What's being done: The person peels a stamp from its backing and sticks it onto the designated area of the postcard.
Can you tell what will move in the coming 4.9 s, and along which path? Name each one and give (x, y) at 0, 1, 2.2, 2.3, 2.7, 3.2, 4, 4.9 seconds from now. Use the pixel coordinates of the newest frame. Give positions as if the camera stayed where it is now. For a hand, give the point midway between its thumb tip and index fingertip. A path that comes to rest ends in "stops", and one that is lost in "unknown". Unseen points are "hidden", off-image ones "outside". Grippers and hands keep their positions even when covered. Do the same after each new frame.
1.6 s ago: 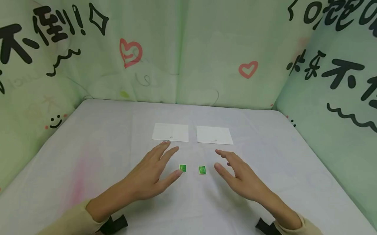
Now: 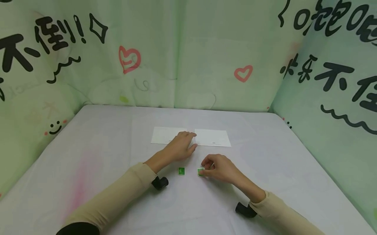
left hand: (201, 140) (203, 142) (197, 143) (196, 145) (195, 158) (201, 169) (202, 167) (200, 172)

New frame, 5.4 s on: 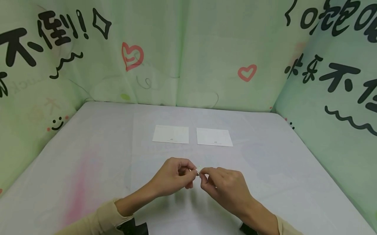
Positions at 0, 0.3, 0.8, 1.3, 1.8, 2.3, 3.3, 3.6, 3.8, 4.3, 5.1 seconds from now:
green postage stamp: (198, 174) (198, 172) (195, 170) (194, 168) (196, 169) (197, 172) (205, 161) (208, 156) (210, 152) (218, 143) (225, 136)
translucent stamp backing: hidden (202, 171) (209, 161) (203, 185) stops
left hand: (202, 174) (200, 174) (195, 173) (195, 171) (196, 172) (197, 174) (199, 163) (200, 156) (201, 151) (202, 143) (205, 138)
right hand: (209, 174) (210, 171) (220, 164) (218, 165) (209, 174) (208, 177) (216, 163) (217, 157) (219, 153) (225, 146) (232, 136)

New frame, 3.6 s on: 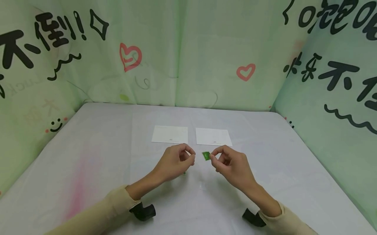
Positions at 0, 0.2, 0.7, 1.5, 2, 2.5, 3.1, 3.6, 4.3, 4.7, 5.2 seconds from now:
green postage stamp: (207, 156) (209, 152) (217, 143) (224, 136) stops
left hand: (199, 156) (199, 151) (201, 143) (204, 138) (204, 137) (205, 136) (205, 138) stops
right hand: (216, 157) (218, 153) (224, 145) (231, 136) (234, 134) (233, 133) (233, 133) (232, 134) (233, 136) (233, 135) (230, 131)

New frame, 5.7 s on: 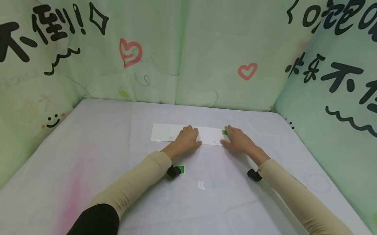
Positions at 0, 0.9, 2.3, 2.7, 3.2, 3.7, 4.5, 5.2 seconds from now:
left hand: (203, 140) (203, 139) (203, 139) (204, 134) (204, 133) (192, 137) (170, 136) (163, 135)
right hand: (228, 133) (224, 136) (226, 134) (232, 126) (232, 131) (223, 138) (194, 150) (190, 163)

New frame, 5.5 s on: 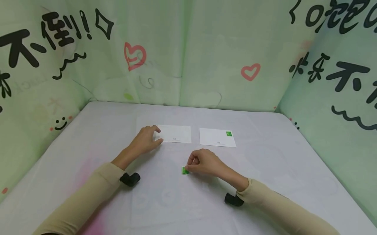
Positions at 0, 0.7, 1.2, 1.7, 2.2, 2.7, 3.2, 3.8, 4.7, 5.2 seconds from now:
green postage stamp: (185, 170) (185, 171) (185, 171) (185, 166) (190, 159) (192, 153) (192, 158) (190, 156) (191, 161) (189, 158)
left hand: (167, 136) (164, 138) (164, 139) (170, 139) (183, 150) (192, 155) (196, 157) (193, 160) (194, 163) (191, 162)
right hand: (194, 167) (194, 168) (194, 168) (194, 164) (200, 158) (202, 155) (201, 159) (200, 160) (204, 160) (208, 158)

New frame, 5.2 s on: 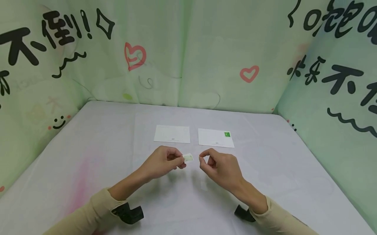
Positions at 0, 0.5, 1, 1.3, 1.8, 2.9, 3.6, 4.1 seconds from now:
green postage stamp: (188, 157) (189, 159) (190, 160) (191, 160) (192, 156) (192, 142) (190, 137) (190, 132)
translucent stamp backing: (198, 161) (194, 172) stops
left hand: (190, 162) (191, 162) (193, 163) (193, 162) (184, 154) (165, 134) stops
right hand: (207, 158) (200, 163) (200, 163) (201, 161) (203, 158) (200, 145) (198, 139) (197, 136)

